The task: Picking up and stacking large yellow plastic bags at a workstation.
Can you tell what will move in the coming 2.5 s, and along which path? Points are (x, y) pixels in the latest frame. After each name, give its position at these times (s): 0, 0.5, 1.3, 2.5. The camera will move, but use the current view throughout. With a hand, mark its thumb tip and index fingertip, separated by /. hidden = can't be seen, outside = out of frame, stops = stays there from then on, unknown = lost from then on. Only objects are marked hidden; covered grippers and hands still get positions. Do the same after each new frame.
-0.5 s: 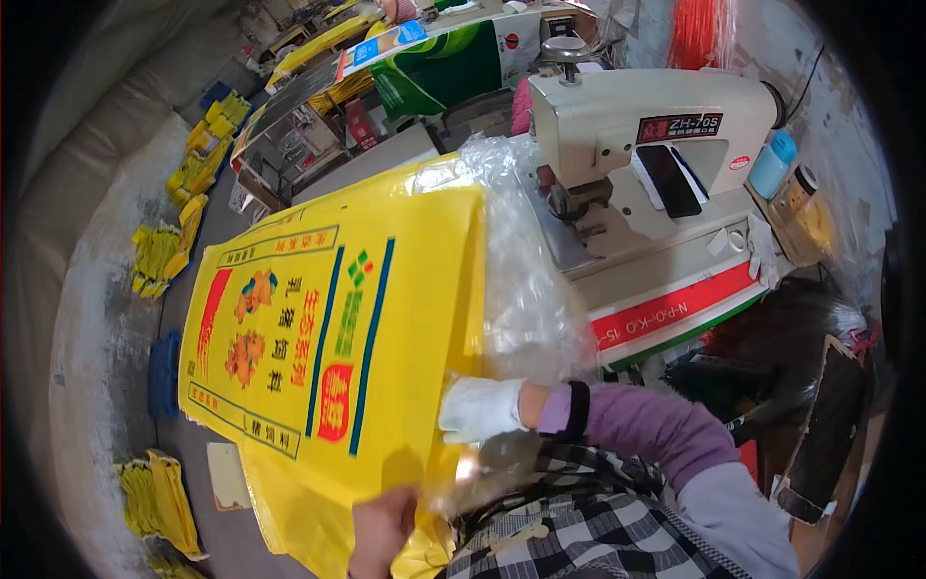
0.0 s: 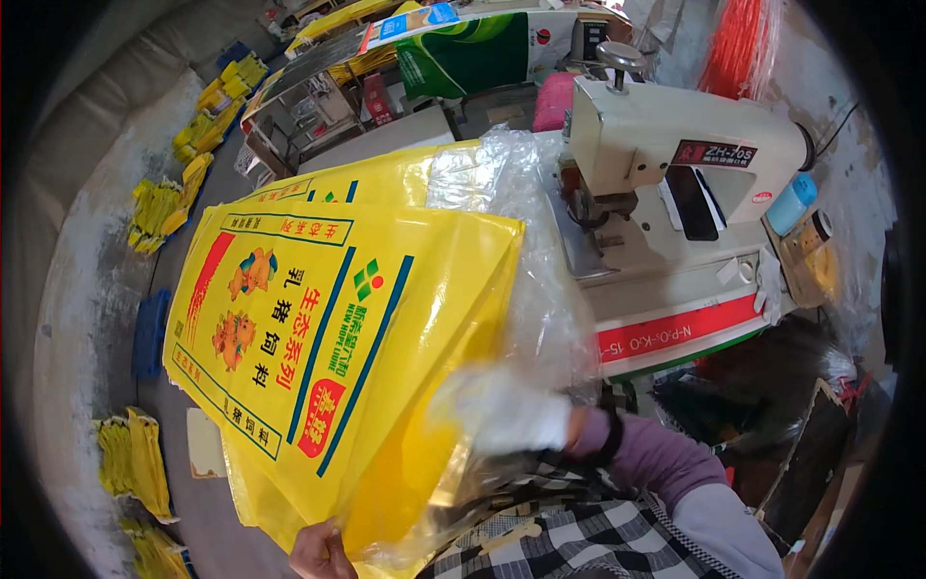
left hand: (333, 534)/(334, 529) (326, 533)/(328, 538) (303, 525)/(292, 539) (249, 526)/(228, 503)
right hand: (460, 414)/(441, 397) (535, 227)/(550, 199) (535, 300)/(517, 289) (420, 310)/(401, 300)

